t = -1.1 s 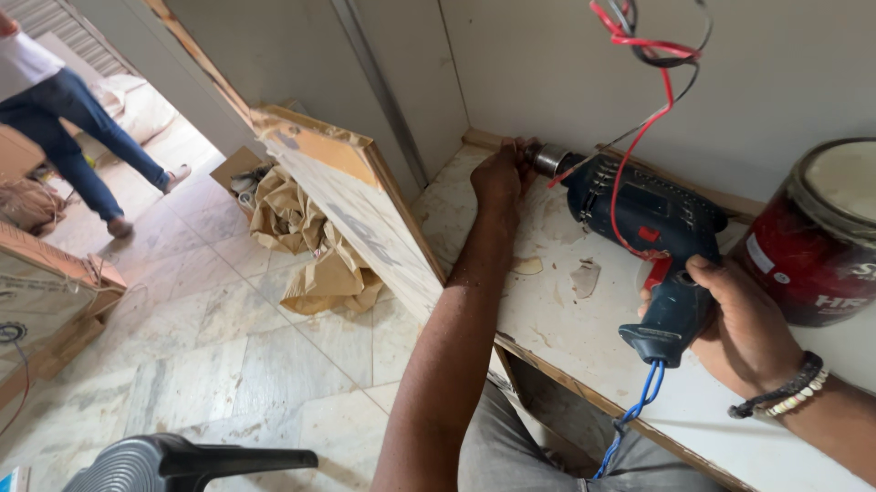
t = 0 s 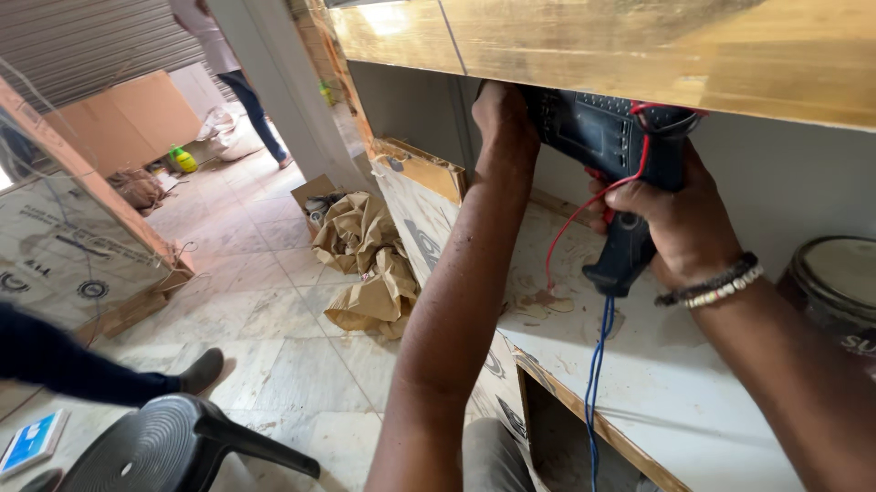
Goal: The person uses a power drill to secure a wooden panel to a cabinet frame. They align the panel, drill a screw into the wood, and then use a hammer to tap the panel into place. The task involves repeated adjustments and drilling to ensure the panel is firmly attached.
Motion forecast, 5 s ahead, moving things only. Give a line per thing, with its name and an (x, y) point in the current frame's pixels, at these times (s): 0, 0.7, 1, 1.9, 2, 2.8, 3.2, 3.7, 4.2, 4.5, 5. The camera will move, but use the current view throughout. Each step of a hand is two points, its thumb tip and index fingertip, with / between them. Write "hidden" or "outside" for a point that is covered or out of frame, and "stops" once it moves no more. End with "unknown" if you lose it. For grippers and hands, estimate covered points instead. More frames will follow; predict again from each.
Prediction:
dark blue corded power drill: (609, 148) (594, 137) (579, 126) (583, 126) (582, 126) (580, 127) (579, 128) (580, 128) (570, 123) (583, 107) (585, 106)
left hand: (497, 67)/(508, 66) (358, 84)/(346, 96) (386, 59)/(347, 64) (391, 54)/(350, 73) stops
right hand: (612, 192)/(610, 149) (596, 162)/(584, 127) (587, 158)/(582, 138) (587, 156)/(582, 131) (588, 155)/(586, 140) (587, 159)/(580, 137) (587, 158)/(580, 134) (588, 159)/(581, 132) (563, 156)/(556, 142) (584, 142)/(581, 147) (589, 137)/(586, 138)

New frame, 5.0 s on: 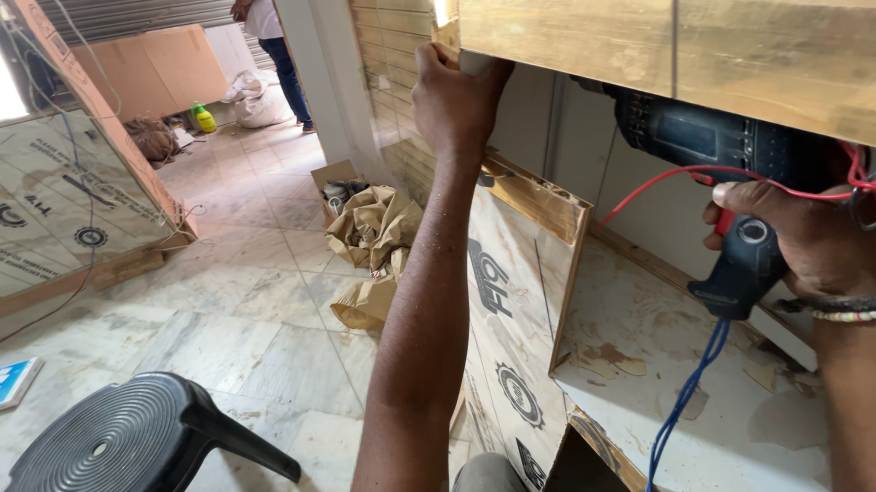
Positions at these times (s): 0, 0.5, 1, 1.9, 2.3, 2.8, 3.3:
dark blue corded power drill: (725, 156) (710, 158) (722, 157) (746, 163) (753, 164) (753, 159) (712, 159)
left hand: (514, 52)/(452, 63) (514, 51)/(455, 67) (513, 51)/(451, 66) (517, 71)/(447, 52) (515, 73)/(451, 65) (516, 72)/(452, 66) (512, 65)/(449, 66)
right hand: (726, 191)/(713, 191) (711, 200)/(699, 221) (719, 189)/(713, 197) (745, 181)/(730, 168) (752, 184)/(736, 161) (753, 179)/(736, 163) (703, 187)/(697, 192)

